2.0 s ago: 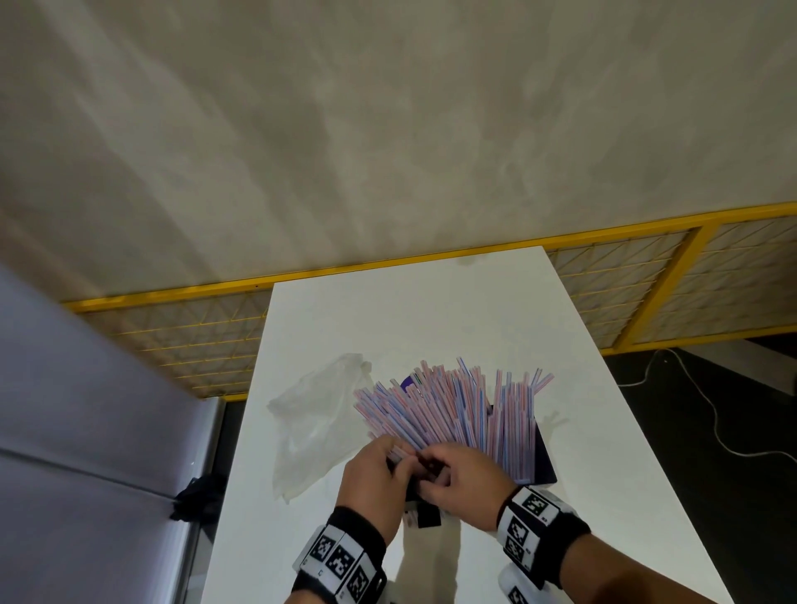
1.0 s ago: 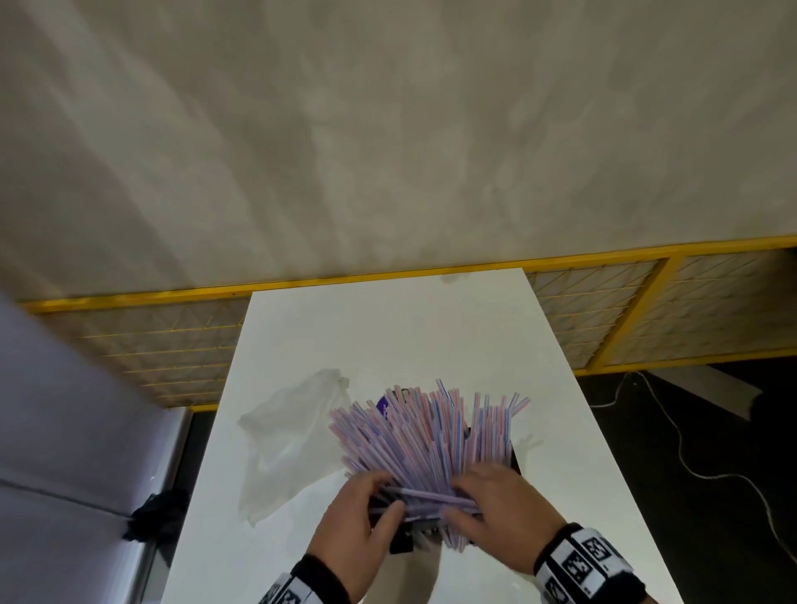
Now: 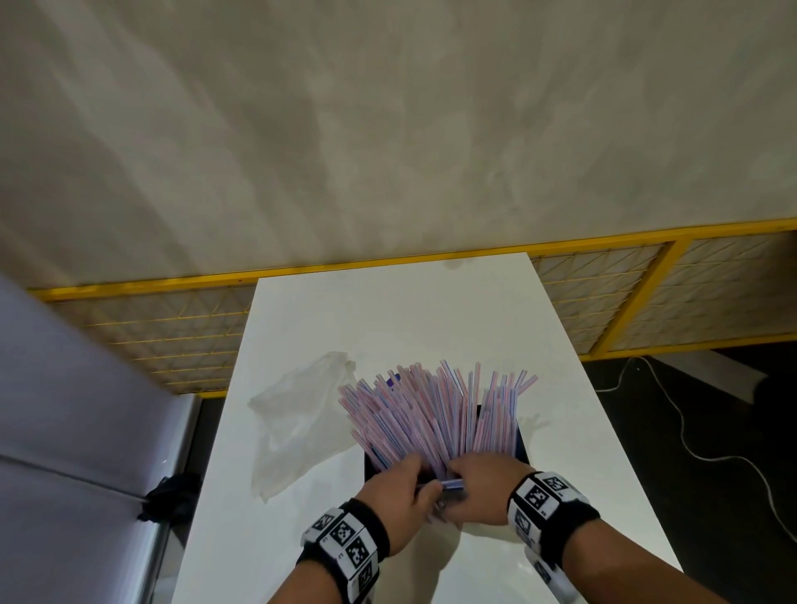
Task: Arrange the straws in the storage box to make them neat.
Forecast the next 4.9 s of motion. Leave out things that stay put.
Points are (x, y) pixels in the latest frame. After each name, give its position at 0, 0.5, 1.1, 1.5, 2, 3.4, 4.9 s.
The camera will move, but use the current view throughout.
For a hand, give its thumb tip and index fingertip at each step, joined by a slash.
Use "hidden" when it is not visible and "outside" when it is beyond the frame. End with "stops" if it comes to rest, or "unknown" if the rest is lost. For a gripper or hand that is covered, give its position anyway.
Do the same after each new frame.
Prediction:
left hand: (440, 479)/(432, 476) (430, 468)/(429, 454) (437, 472)/(439, 464) (426, 475)/(434, 467) (410, 487)/(414, 480) (420, 493)/(435, 468) (422, 476)/(433, 470)
right hand: (441, 508)/(463, 494) (443, 504)/(463, 489) (449, 517)/(455, 478) (447, 532)/(450, 501) (439, 530)/(461, 507) (440, 520)/(456, 485) (424, 515)/(446, 501)

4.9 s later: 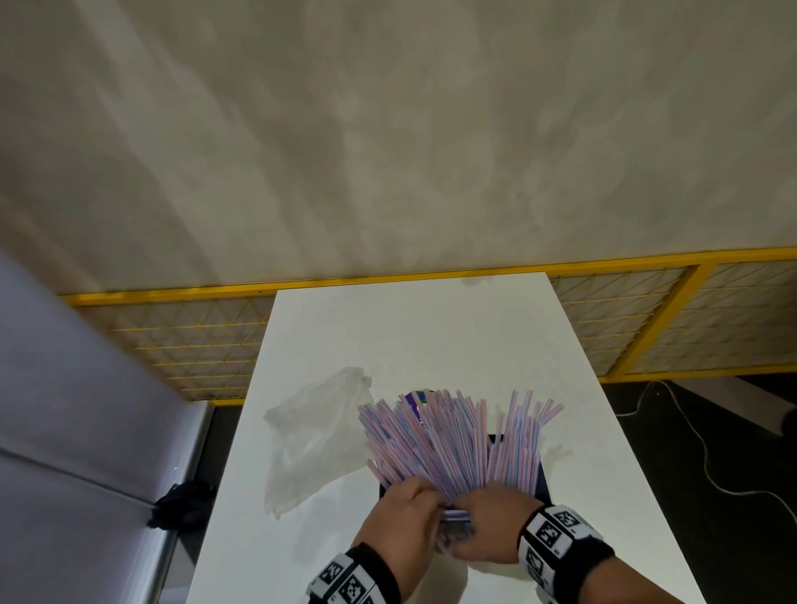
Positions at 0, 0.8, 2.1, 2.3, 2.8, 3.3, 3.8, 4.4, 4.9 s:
left hand: (441, 501)/(451, 495) (418, 503)/(428, 489) (415, 479)/(418, 482) (405, 460)/(408, 462) (406, 442)/(404, 438) (404, 475)/(408, 468) (398, 465)/(398, 464) (375, 469)/(371, 465) (429, 484)/(421, 475)
right hand: (442, 542)/(463, 528) (459, 527)/(468, 504) (425, 491)/(413, 442) (421, 491)/(412, 455) (437, 473)/(447, 489) (443, 525)/(460, 515) (446, 520)/(448, 504) (469, 494)/(464, 481) (429, 468)/(441, 473)

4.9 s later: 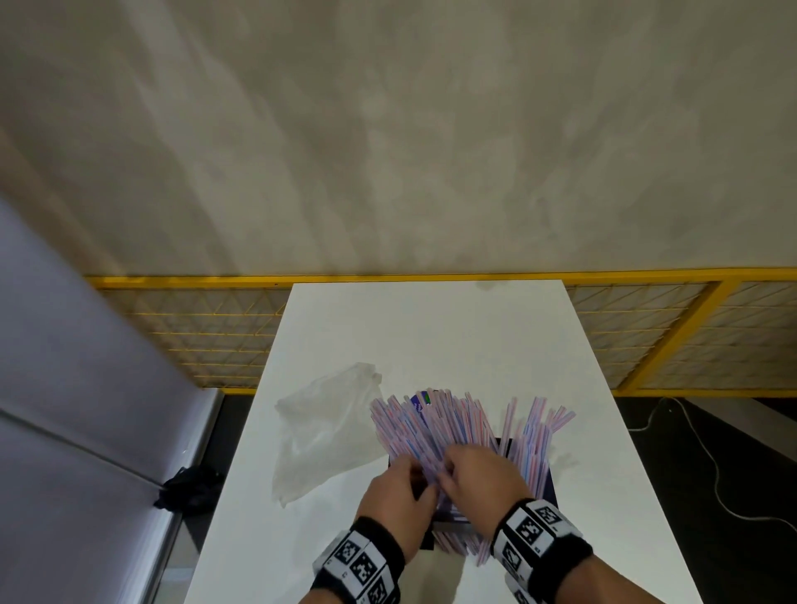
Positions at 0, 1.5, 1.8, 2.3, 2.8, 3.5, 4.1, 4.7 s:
bunch of pink and blue striped straws: (466, 440) (465, 444) (465, 452) (465, 457) (470, 460) stops
left hand: (435, 482)/(428, 472) (430, 463)/(427, 456) (423, 473)/(418, 461) (422, 492)/(417, 461) (423, 481)/(428, 481) (423, 482)/(433, 477) (407, 486)/(404, 485) (419, 490)/(421, 489)
right hand: (435, 466)/(447, 472) (455, 480)/(456, 483) (471, 489)/(467, 478) (460, 544)/(476, 528) (465, 550)/(484, 537) (458, 549)/(454, 506) (450, 557)/(455, 526) (448, 552)/(460, 527)

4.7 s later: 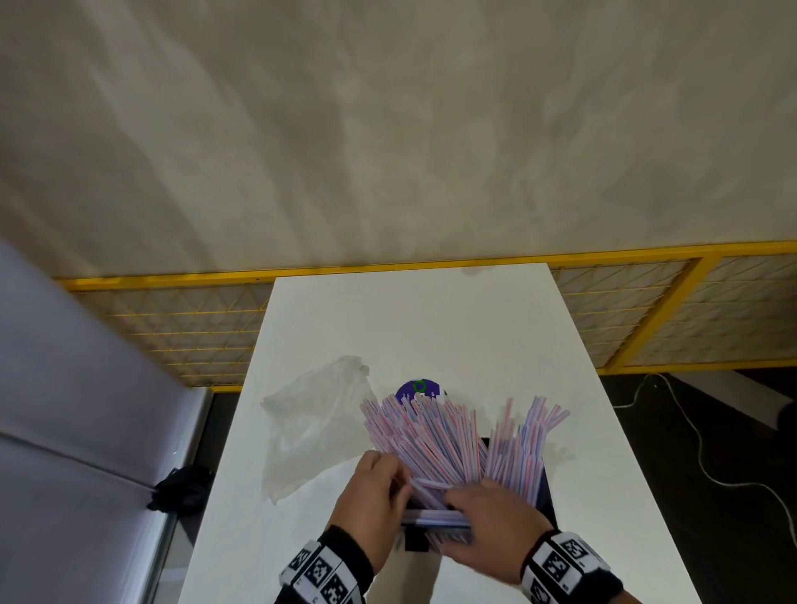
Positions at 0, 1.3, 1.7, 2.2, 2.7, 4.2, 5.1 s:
left hand: (408, 482)/(410, 481) (418, 511)/(428, 497) (395, 484)/(407, 482) (409, 483)/(404, 478) (410, 476)/(403, 472) (401, 475)/(399, 475) (452, 509)/(455, 502)
right hand: (440, 541)/(451, 516) (441, 553)/(441, 489) (437, 561)/(441, 490) (416, 544)/(417, 467) (429, 539)/(414, 481) (465, 491)/(457, 471) (449, 557)/(462, 530)

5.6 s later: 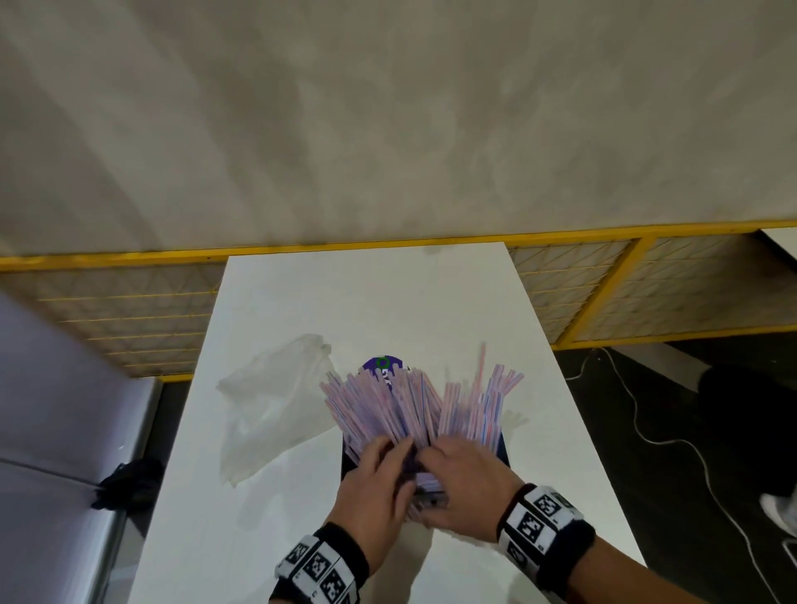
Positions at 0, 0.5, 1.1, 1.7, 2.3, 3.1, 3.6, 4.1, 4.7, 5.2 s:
left hand: (411, 478)/(408, 432) (416, 475)/(421, 475) (479, 459)/(477, 435) (495, 445)/(479, 454) (489, 441)/(473, 453) (493, 415)/(485, 422) (374, 446)/(363, 432) (417, 481)/(418, 476) (416, 482)/(418, 477) (413, 487)/(410, 489)
right hand: (413, 507)/(422, 470) (417, 528)/(422, 495) (503, 422)/(503, 409) (497, 431)/(493, 429) (503, 433)/(500, 427) (473, 445)/(466, 430) (430, 471)/(436, 449) (422, 522)/(436, 496) (432, 516)/(426, 474) (422, 533)/(440, 502)

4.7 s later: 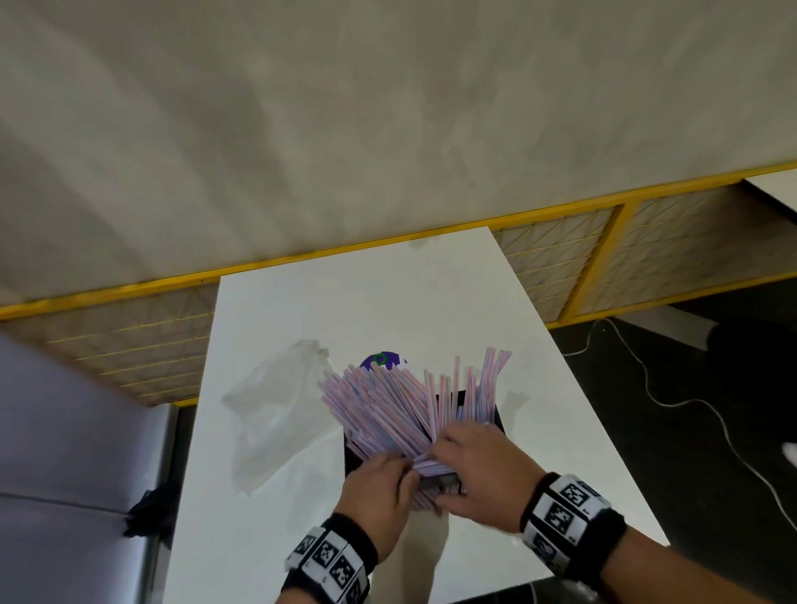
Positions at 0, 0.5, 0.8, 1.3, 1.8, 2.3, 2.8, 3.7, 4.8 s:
left hand: (416, 466)/(420, 462) (414, 471)/(414, 475) (415, 471)/(411, 475) (420, 472)/(416, 466) (424, 470)/(416, 449) (420, 470)/(411, 445) (420, 465)/(412, 433) (415, 467)/(415, 456) (414, 469)/(416, 455)
right hand: (434, 497)/(426, 458) (428, 515)/(444, 484) (429, 520)/(430, 473) (429, 512)/(433, 480) (418, 486)/(430, 461) (416, 485)/(425, 458) (418, 487)/(426, 460) (417, 496)/(417, 462) (431, 506)/(439, 477)

